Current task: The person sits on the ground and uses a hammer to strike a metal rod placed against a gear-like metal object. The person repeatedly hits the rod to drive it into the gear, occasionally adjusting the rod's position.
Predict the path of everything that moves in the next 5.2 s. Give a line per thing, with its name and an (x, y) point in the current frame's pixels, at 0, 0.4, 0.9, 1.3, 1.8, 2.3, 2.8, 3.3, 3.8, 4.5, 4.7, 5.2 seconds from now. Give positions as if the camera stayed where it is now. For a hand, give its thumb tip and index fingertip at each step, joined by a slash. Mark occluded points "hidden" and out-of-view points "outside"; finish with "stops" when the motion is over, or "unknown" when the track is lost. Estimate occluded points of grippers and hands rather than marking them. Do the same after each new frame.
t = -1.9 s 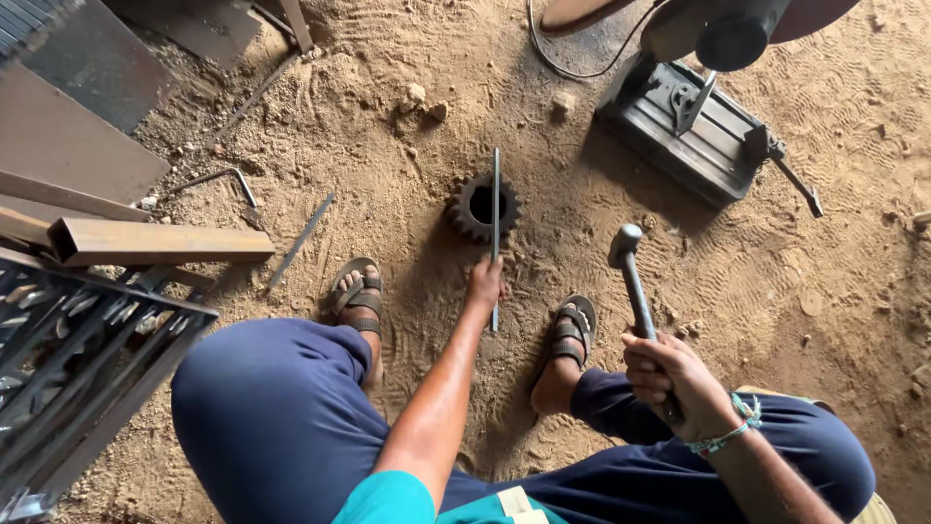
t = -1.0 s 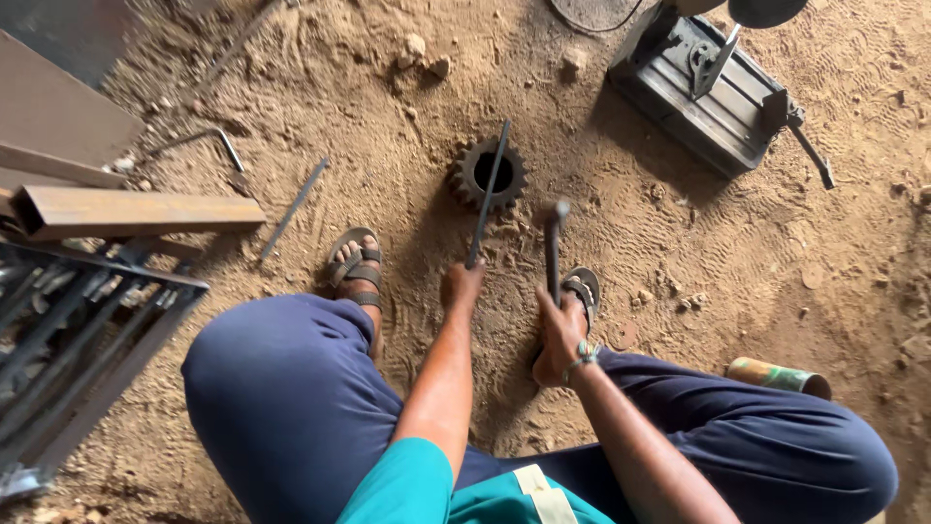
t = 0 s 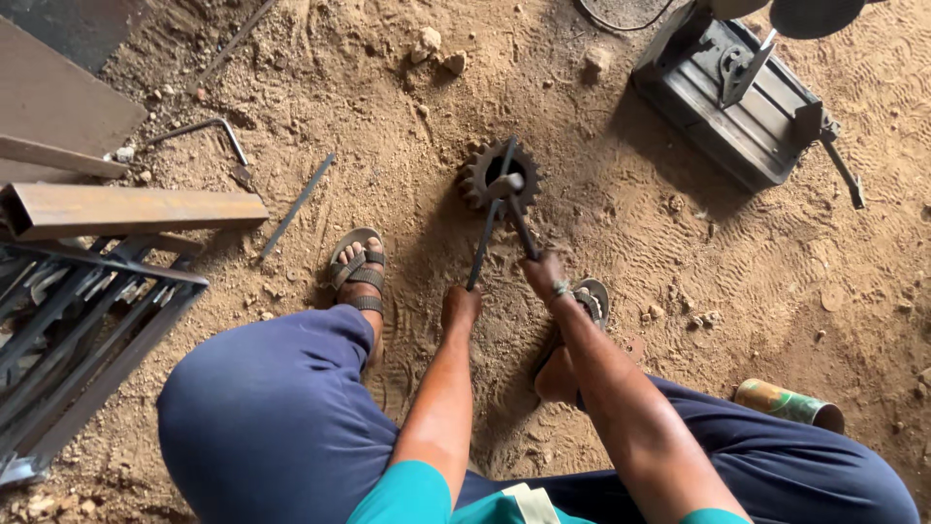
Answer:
hammer with dark handle: (516, 213) (534, 202) (528, 197) (548, 179) (528, 171) (579, 169) (541, 220) (549, 197) (603, 166) (579, 197) (538, 193) (544, 190)
straight thin metal rod: (492, 217) (489, 211) (495, 216) (496, 215) (489, 219) (499, 214) (497, 217) (498, 223) (483, 236) stops
left hand: (477, 286)/(471, 298) (475, 285)/(472, 295) (480, 288)/(474, 300) (480, 285)/(473, 297) (476, 289)/(472, 299) (481, 287)/(472, 297) (479, 285)/(474, 298) (474, 285)/(470, 295) (463, 280)/(457, 282) stops
right hand: (529, 248)/(530, 259) (527, 238)/(532, 245) (530, 239)/(534, 249) (535, 218)/(538, 229) (531, 214)/(534, 223) (543, 205)/(547, 221) (527, 263)/(536, 268) (532, 243)/(536, 252) (565, 196)/(567, 225) (546, 213)/(544, 234) (534, 238)/(533, 244) (533, 235)/(538, 241)

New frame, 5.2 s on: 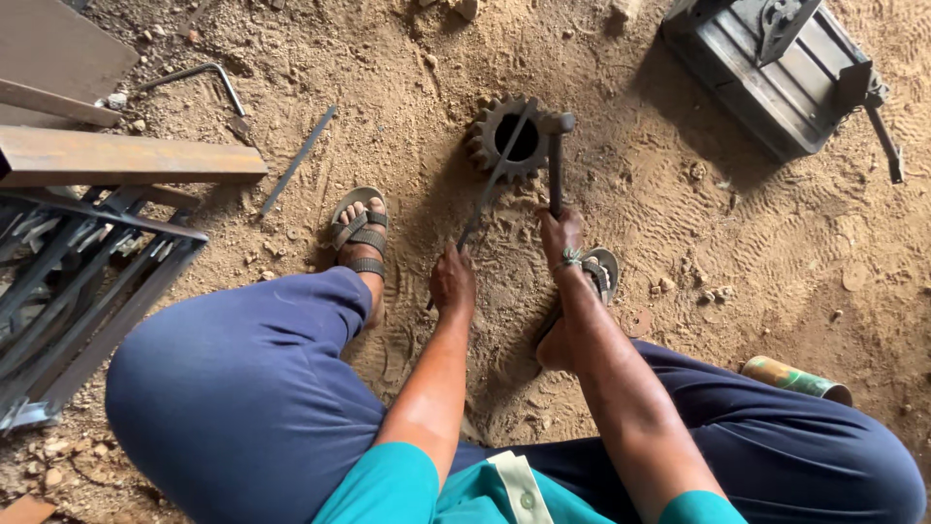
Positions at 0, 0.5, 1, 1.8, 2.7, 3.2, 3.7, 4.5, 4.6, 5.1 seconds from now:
hammer with dark handle: (556, 160) (562, 159) (546, 165) (550, 180) (534, 189) (533, 190) (546, 168) (548, 151) (527, 156) (536, 191)
straight thin metal rod: (482, 202) (489, 197) (489, 200) (505, 180) (525, 176) (496, 183) (495, 178) (491, 175) (491, 178) (485, 188)
left hand: (461, 249)/(455, 250) (462, 245)/(458, 251) (463, 244)/(454, 244) (488, 230)/(496, 248) (521, 183)/(537, 197) (481, 227)/(487, 255) (472, 234)/(479, 260) (467, 234)/(471, 263) (465, 236)/(471, 264) (462, 239)/(466, 252)
right hand: (541, 208)/(546, 215) (539, 210)/(541, 222) (541, 204)/(541, 222) (530, 224)/(536, 234) (516, 230)/(524, 248) (520, 235)/(525, 249) (529, 210)/(530, 226) (528, 196)/(530, 206) (522, 206)/(528, 218) (523, 237)/(530, 248)

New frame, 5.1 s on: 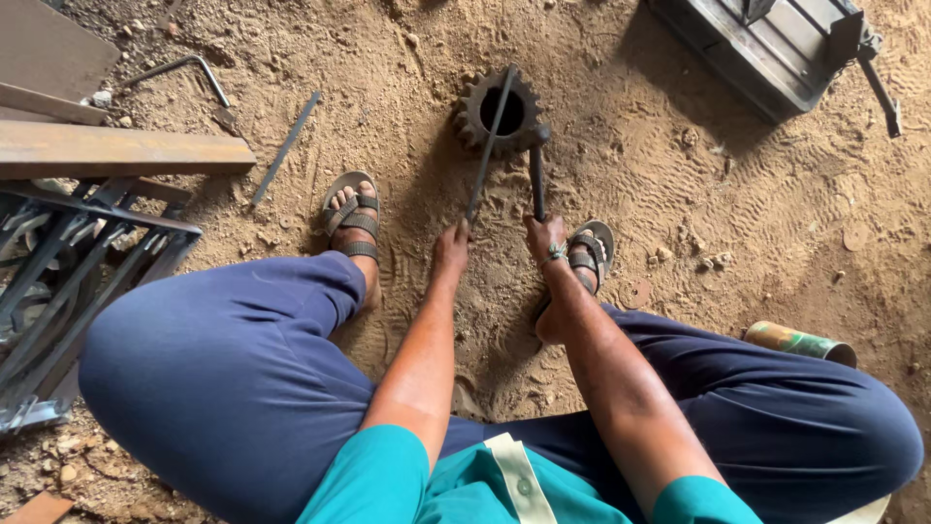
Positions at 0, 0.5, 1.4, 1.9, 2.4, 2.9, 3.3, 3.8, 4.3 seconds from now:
hammer with dark handle: (537, 169) (549, 122) (536, 136) (494, 156) (482, 161) (482, 164) (483, 164) (480, 168) (476, 157)
straight thin metal rod: (483, 169) (482, 168) (479, 173) (417, 43) outside hidden hidden hidden hidden
left hand: (464, 222)/(470, 236) (461, 222)/(469, 237) (460, 226)/(459, 232) (397, 147)/(391, 160) outside unknown
right hand: (526, 217)/(536, 228) (528, 161)/(533, 185) (522, 184)/(535, 195) (489, 200)/(504, 209) (471, 206)/(487, 204) (471, 211)/(482, 215) (473, 212)/(481, 218) (468, 214)/(477, 220) (468, 206)/(475, 213)

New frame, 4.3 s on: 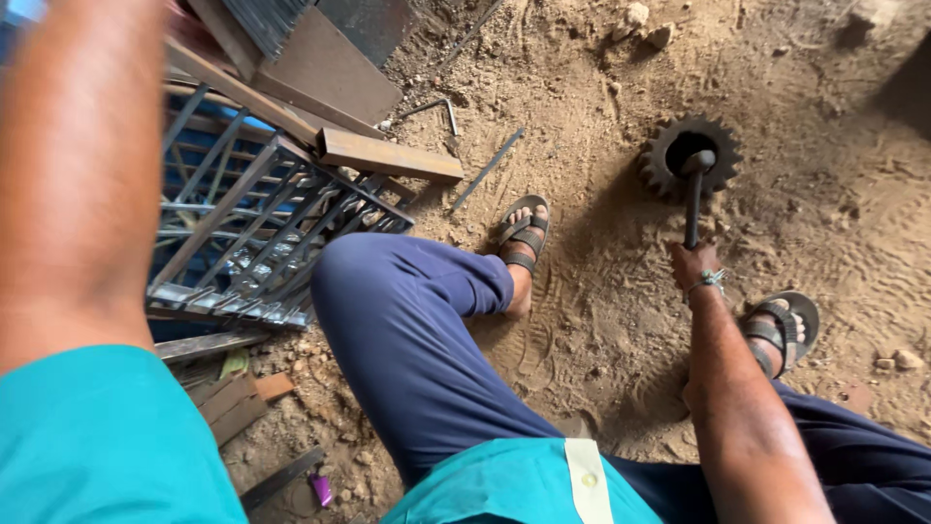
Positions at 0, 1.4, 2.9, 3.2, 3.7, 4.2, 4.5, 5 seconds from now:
hammer with dark handle: (694, 195) (713, 192) stops
left hand: (301, 68)/(288, 59) (347, 132)/(354, 129) (345, 132)/(350, 119) (356, 139)/(353, 123) (354, 127)/(363, 126) (344, 122)/(356, 121) (345, 119)/(353, 120) (353, 127)/(359, 124)
right hand: (671, 244)/(679, 253) (687, 243)/(699, 250) stops

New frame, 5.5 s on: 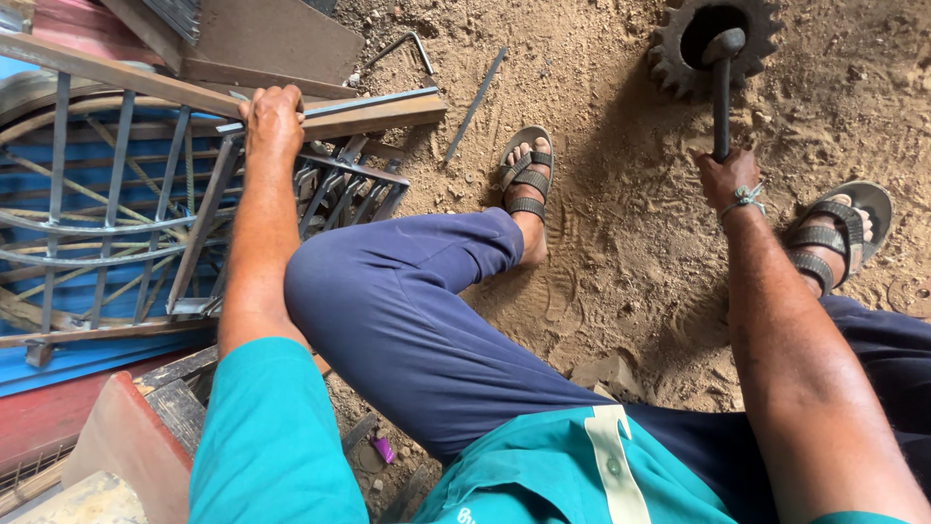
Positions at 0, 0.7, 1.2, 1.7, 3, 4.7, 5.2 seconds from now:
hammer with dark handle: (722, 90) (723, 89) (720, 91) (724, 90) (728, 94) (747, 93) (782, 122)
straight thin metal rod: (329, 109) (331, 110) (334, 117) (333, 110) (343, 113) (526, 4) (689, 92)
left hand: (297, 112)/(299, 108) (297, 113)/(306, 107) (306, 117)/(309, 114) (300, 112)/(307, 106) (316, 118)/(321, 110) (482, 36)/(475, 33) (644, 171)/(639, 175)
right hand: (699, 159)/(710, 163) (701, 155)/(714, 160) (699, 158)/(712, 162) (701, 157)/(712, 162) (707, 161)/(718, 167) (708, 153)/(713, 167) (748, 164)/(744, 193)

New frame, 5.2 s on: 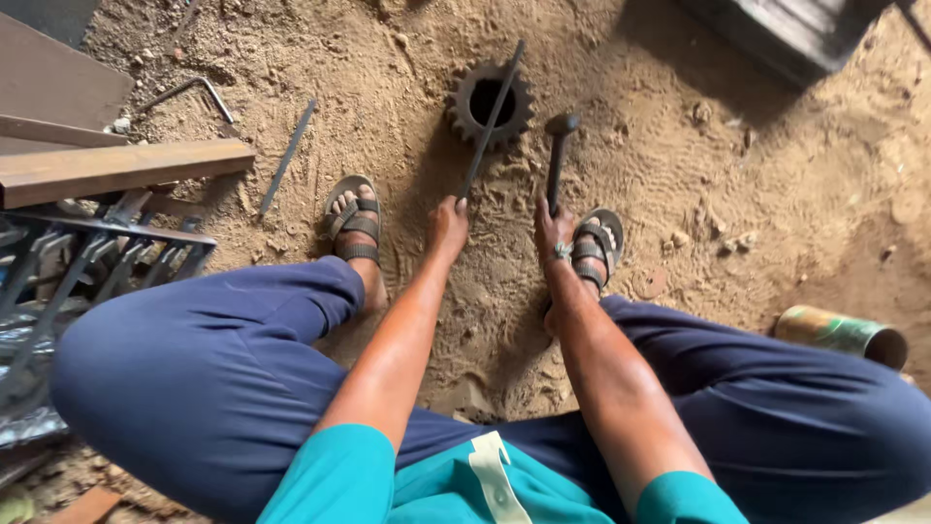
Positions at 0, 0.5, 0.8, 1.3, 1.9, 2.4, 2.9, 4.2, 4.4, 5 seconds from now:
hammer with dark handle: (556, 160) (560, 132) (568, 98) (580, 84) (573, 99) (554, 94) (557, 101) (574, 63) (579, 67) (580, 83)
straight thin metal rod: (487, 134) (499, 149) (506, 151) (505, 144) (511, 143) (510, 150) (517, 142) (497, 171) stops
left hand: (463, 202)/(459, 205) (474, 208)/(473, 223) (479, 209)/(482, 223) (479, 206)/(489, 227) (487, 204)/(497, 224) (486, 205)/(498, 228) (494, 202)/(506, 226) (481, 210)/(483, 214) (483, 208)/(485, 215) (465, 194)/(490, 225)
right hand: (539, 193)/(539, 216) (552, 171)/(552, 193) (560, 142)/(553, 170) (577, 126)/(566, 161) (574, 139)/(563, 166) (562, 131)/(562, 166) (565, 141)/(556, 174) (572, 125)/(559, 148) (576, 133)/(562, 153) (576, 139)/(568, 166)

